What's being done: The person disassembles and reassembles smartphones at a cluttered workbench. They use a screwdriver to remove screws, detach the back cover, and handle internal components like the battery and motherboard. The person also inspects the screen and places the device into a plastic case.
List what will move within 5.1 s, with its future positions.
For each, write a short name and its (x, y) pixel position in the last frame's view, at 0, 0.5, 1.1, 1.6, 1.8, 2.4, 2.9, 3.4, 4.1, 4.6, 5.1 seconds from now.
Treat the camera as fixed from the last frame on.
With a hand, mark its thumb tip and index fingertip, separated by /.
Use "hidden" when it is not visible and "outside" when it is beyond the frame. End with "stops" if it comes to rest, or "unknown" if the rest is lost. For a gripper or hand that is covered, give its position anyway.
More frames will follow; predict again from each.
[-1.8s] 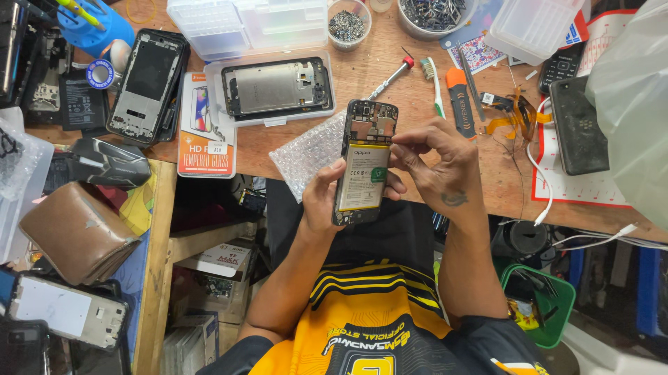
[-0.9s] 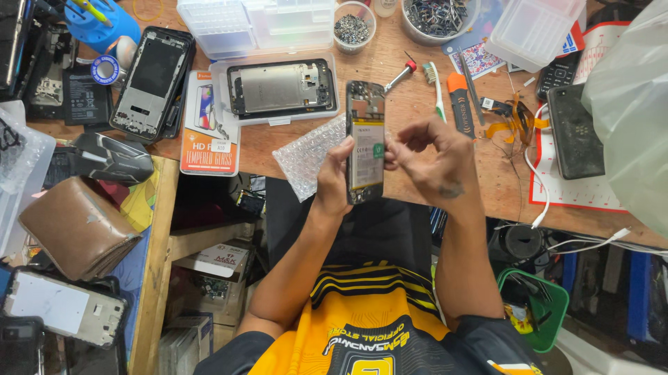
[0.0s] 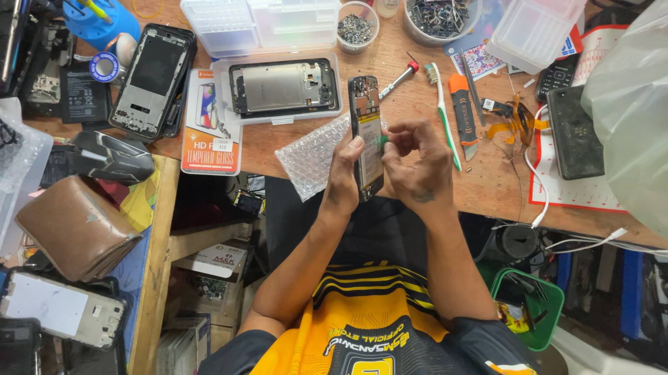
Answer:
black smartphone chassis: (366, 139) (356, 133) (331, 124) (344, 130) (355, 140) (367, 153) (370, 159) (367, 153) (372, 125) (376, 125) (404, 108)
yellow-edged phone battery with green tab: (371, 150) (367, 146) (426, 127) (412, 130) stops
left hand: (354, 142)/(382, 133) (337, 133)/(372, 126) (327, 130)/(347, 114) (316, 124)/(360, 121) (326, 133)/(370, 127) (341, 147)/(382, 144) (351, 151)/(386, 153) (348, 144)/(383, 146) (373, 144)/(381, 111) (374, 148)/(384, 113) (343, 123)/(374, 118)
right hand: (386, 145)/(392, 130) (398, 141)/(397, 129) (436, 130)/(454, 117) (423, 131)/(433, 121) (406, 131)/(416, 127) (384, 138)/(386, 124) (387, 149)/(393, 136) (397, 156)/(408, 148) (371, 192)/(383, 141) (378, 190)/(383, 144) (400, 173)/(411, 133)

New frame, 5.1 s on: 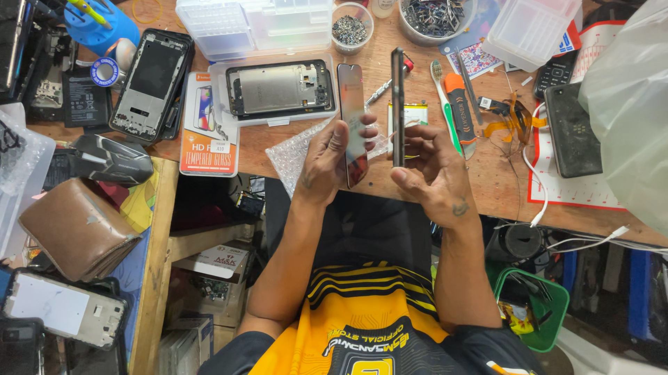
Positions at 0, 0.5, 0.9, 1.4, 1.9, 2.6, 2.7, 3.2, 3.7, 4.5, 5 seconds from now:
black smartphone chassis: (398, 108) (449, 96) (450, 100) (478, 95) (476, 96) (448, 109) (445, 110) (429, 125) stops
phone display panel with flex cable: (353, 123) (353, 124) (341, 119) (369, 126) (358, 134) (363, 133) (363, 133) stops
bubble wrap sleeve: (313, 151) (313, 151) (313, 151) (358, 142) (362, 145) (353, 142) stops
left hand: (337, 124)/(369, 119) (345, 119)/(372, 123) (338, 122)/(353, 123) (363, 130)/(372, 129) (353, 138)/(349, 118) (345, 134)/(343, 115) (345, 133)/(343, 115) (402, 65)/(402, 70) (402, 72)/(403, 78) (395, 75)/(399, 86) (396, 87)/(399, 87)
right hand: (394, 173)/(405, 133) (438, 163)/(443, 114) (459, 151)/(442, 111) (482, 148)/(463, 104) (495, 146)/(458, 108) (488, 148)/(437, 122) (485, 151)/(435, 123) (468, 171)/(417, 136) (454, 180)/(422, 138) (453, 183)/(426, 140) (464, 177)/(420, 141)

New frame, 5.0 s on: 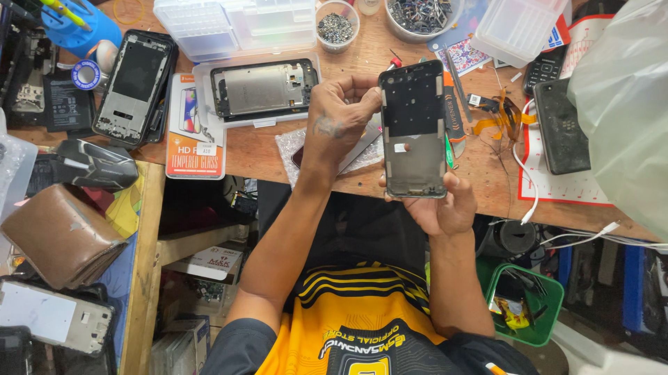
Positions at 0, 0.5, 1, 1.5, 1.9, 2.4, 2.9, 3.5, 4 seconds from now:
black smartphone chassis: (413, 129) (407, 133) (404, 137) (413, 130) (424, 127) (433, 126) (426, 128) (382, 143) (387, 155)
left hand: (382, 87)/(385, 86) (383, 85)/(387, 84) (390, 95)/(374, 94) (379, 94)/(367, 92) (348, 65)/(349, 69) (369, 67)/(369, 65) (389, 68)/(386, 73) (335, 82)/(404, 82) (354, 99)/(404, 92)
right hand: (453, 177)/(408, 141) (429, 187)/(410, 148) (419, 192)/(415, 160) (454, 179)/(406, 146) (465, 178)/(417, 143) (484, 163)/(430, 145) (476, 164)/(421, 144) (427, 148)/(413, 141) (403, 95)/(403, 101)

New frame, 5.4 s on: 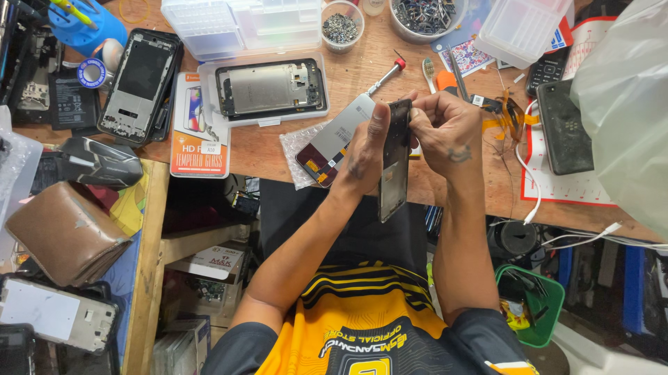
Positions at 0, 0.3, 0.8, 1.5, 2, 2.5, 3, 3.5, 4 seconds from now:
black smartphone chassis: (395, 159) (391, 158) (394, 165) (394, 163) (388, 161) (389, 164) (386, 161) (376, 147) (369, 141)
left hand: (375, 106)/(413, 95) (366, 103)/(411, 96) (404, 112)/(410, 98) (378, 107)/(413, 108) (353, 102)/(408, 100) (352, 103)/(412, 110) (347, 102)/(410, 108) (319, 94)/(384, 89) (313, 90)/(381, 79)
right hand: (412, 107)/(410, 112) (409, 112)/(406, 110) (405, 113)/(419, 119) (413, 115)/(421, 120) (439, 109)/(434, 126) (414, 104)/(414, 110) (406, 118)/(408, 98) (424, 125)/(417, 136) (405, 160)/(400, 149)

